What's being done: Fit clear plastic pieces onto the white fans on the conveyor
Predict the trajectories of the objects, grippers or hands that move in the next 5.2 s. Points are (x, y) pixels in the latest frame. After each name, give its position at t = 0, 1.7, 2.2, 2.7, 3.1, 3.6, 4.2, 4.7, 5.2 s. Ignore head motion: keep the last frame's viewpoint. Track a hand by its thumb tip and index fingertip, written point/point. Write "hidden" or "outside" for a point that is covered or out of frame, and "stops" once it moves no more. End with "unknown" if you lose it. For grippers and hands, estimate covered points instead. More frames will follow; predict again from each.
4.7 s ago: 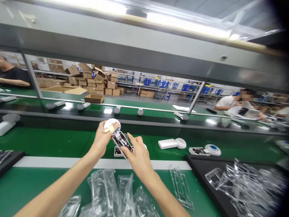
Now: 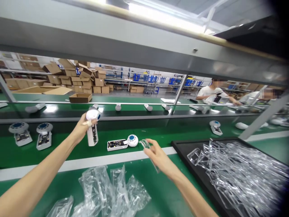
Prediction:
white handheld fan: (93, 126) outside stops
white handheld fan: (123, 143) (102, 146) (106, 135) (132, 141) (128, 138) (125, 137) (123, 137) (102, 149) (102, 149)
clear plastic cover: (150, 154) hidden (65, 141) stops
clear plastic cover: hidden hidden (180, 153) (144, 154) (132, 148) (131, 148) (128, 140) (111, 151) (111, 151)
left hand: (99, 121)/(95, 113) (104, 150)/(105, 138) (111, 116)/(110, 121) (135, 127)/(128, 124) (136, 129)/(124, 126) (136, 131)/(133, 133) (119, 132)/(115, 135) (63, 198)/(63, 205) (59, 203)/(60, 206)
right hand: (146, 146)/(145, 141) (186, 152)/(190, 151) (183, 153)/(179, 150) (136, 155)/(139, 143) (130, 150)/(135, 136) (132, 146)/(134, 132) (142, 131)/(140, 138) (124, 165)/(123, 169) (103, 177)/(99, 172)

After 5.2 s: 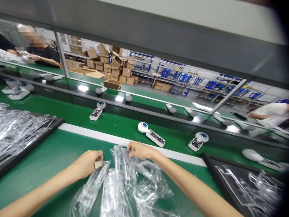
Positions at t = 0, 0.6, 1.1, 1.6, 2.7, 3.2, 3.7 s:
small clear plastic bag: (89, 190) (97, 181) (105, 157) (65, 174) hidden hidden outside
small clear plastic bag: (123, 164) (126, 184) (140, 163) (77, 169) hidden hidden outside
small clear plastic bag: hidden hidden hidden hidden (216, 212) (151, 211) (72, 210)
small clear plastic bag: hidden hidden hidden hidden hidden (177, 187) (115, 179)
left hand: (99, 163)/(99, 165) (100, 154)/(95, 160) (100, 132)/(93, 133) (100, 153)/(106, 141) unknown
right hand: (130, 158)/(128, 153) (144, 161)/(148, 167) (145, 144)/(144, 154) (121, 143)/(120, 139) (196, 178)/(189, 174) (188, 181)/(186, 185) (113, 144)/(101, 144)

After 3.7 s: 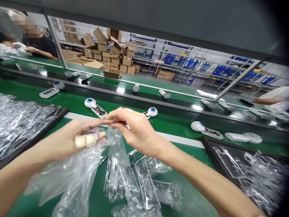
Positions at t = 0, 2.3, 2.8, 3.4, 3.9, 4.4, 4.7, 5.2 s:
white handheld fan: (150, 113) (150, 113) (150, 113) (97, 98) hidden hidden hidden (56, 80)
clear plastic cover: hidden (97, 136) (118, 127) (106, 121) (100, 119) (88, 114) (95, 104) (105, 103)
right hand: (114, 124)/(104, 125) (109, 133)/(105, 134) (123, 134)/(125, 131) (113, 119)/(116, 117) (109, 115)/(111, 114) (105, 115)/(106, 103) (110, 115)/(113, 102) (123, 97)/(116, 104)

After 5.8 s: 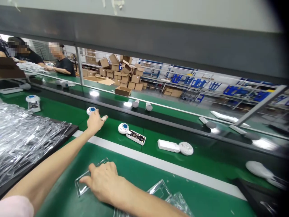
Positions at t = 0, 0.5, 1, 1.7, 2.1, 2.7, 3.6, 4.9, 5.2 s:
white handheld fan: (94, 114) (83, 118) (83, 118) (83, 118) (83, 118) (83, 118) (83, 118) hidden hidden
white handheld fan: (131, 134) (128, 126) (132, 123) (127, 128) (104, 116) (98, 117) (98, 117) hidden hidden
white handheld fan: (176, 147) (176, 147) (176, 147) (176, 147) (176, 147) (152, 130) (156, 134) (125, 126) (125, 126)
white handheld fan: (266, 173) (266, 173) (266, 173) (266, 173) (266, 173) (266, 173) (266, 173) (183, 148) (184, 139)
clear plastic cover: (104, 130) (84, 123) (84, 123) (84, 123) (84, 123) (84, 123) (84, 123) hidden hidden
clear plastic cover: (90, 178) (135, 150) (135, 131) (140, 136) (108, 124) (99, 122) (99, 122) hidden hidden
clear plastic cover: (158, 190) (158, 190) (158, 190) (158, 190) (153, 197) (171, 157) (151, 138) (127, 131) (127, 131)
left hand: (111, 117)/(104, 116) (131, 119)/(124, 115) (143, 114)/(131, 112) (142, 128)/(136, 124) (114, 117)/(106, 111) (146, 129)/(144, 118) (154, 122)/(151, 124) (179, 141)/(171, 137) (185, 132)/(173, 120)
right hand: (78, 182)/(90, 174) (137, 145)/(132, 130) (133, 136)/(137, 124) (149, 123)/(139, 131) (155, 195)/(149, 180) (173, 157)/(164, 156) (148, 142)/(151, 125) unknown

